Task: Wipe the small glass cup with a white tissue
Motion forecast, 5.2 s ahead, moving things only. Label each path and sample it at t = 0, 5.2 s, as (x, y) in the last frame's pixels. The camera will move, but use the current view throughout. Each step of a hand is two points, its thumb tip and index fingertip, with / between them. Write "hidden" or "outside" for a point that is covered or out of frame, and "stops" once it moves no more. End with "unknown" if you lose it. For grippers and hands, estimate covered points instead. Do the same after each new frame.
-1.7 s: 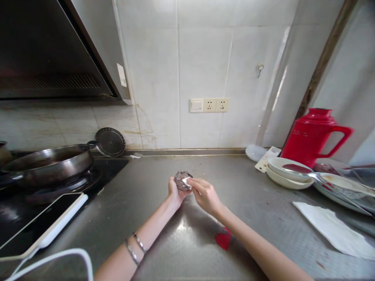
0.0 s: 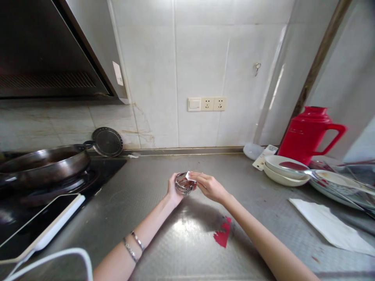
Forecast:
right hand: (198, 182)/(187, 178) (192, 190)/(184, 185)

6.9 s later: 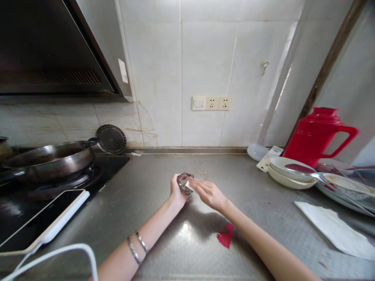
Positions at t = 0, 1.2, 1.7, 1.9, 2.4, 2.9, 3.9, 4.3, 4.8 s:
small glass cup: (185, 183) (192, 180) (193, 186) (189, 182) (186, 182) (191, 180) (192, 176) (189, 175) (192, 178)
small folded white tissue: (188, 184) (186, 189) (201, 169) (208, 172) hidden hidden (201, 179) (207, 174) (202, 167)
left hand: (182, 175)/(185, 176) (189, 173)/(192, 179) (187, 172)/(194, 177) (183, 171)/(189, 175) (183, 173)/(187, 175) (184, 169)/(191, 172) (201, 187)/(191, 171) (197, 186)/(189, 169) (199, 190)/(194, 170)
right hand: (197, 190)/(187, 186) (194, 193)/(183, 189) (205, 174)/(198, 169) (211, 172)/(204, 171) (196, 179)/(197, 188) (198, 177)/(200, 184) (194, 182)/(200, 183) (207, 166)/(202, 173) (207, 169)/(203, 170)

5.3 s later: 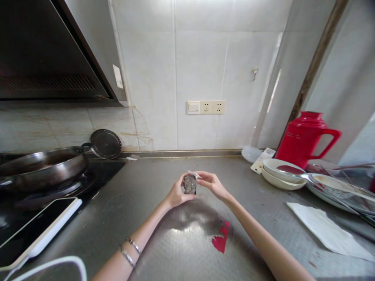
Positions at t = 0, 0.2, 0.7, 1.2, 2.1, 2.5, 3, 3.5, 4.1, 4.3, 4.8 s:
small folded white tissue: (193, 173) (194, 173) (195, 172) (196, 174) (196, 174) (194, 177) (191, 177) (188, 182) (196, 177) (192, 179) (192, 178)
right hand: (196, 180)/(192, 174) (196, 183)/(191, 171) (199, 175)/(196, 177) (198, 177)/(195, 177) (198, 177)/(192, 178) (197, 181)/(190, 179) (198, 183)/(189, 178) (196, 186)/(186, 181) (199, 181)/(191, 179) stops

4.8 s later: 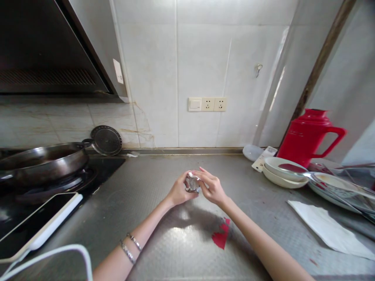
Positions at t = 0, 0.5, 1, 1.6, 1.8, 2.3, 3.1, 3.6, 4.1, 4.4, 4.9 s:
small folded white tissue: (192, 175) (192, 176) (194, 175) (189, 179) (194, 173) (194, 176) (197, 168) (197, 170) (196, 168) (193, 173) (190, 179)

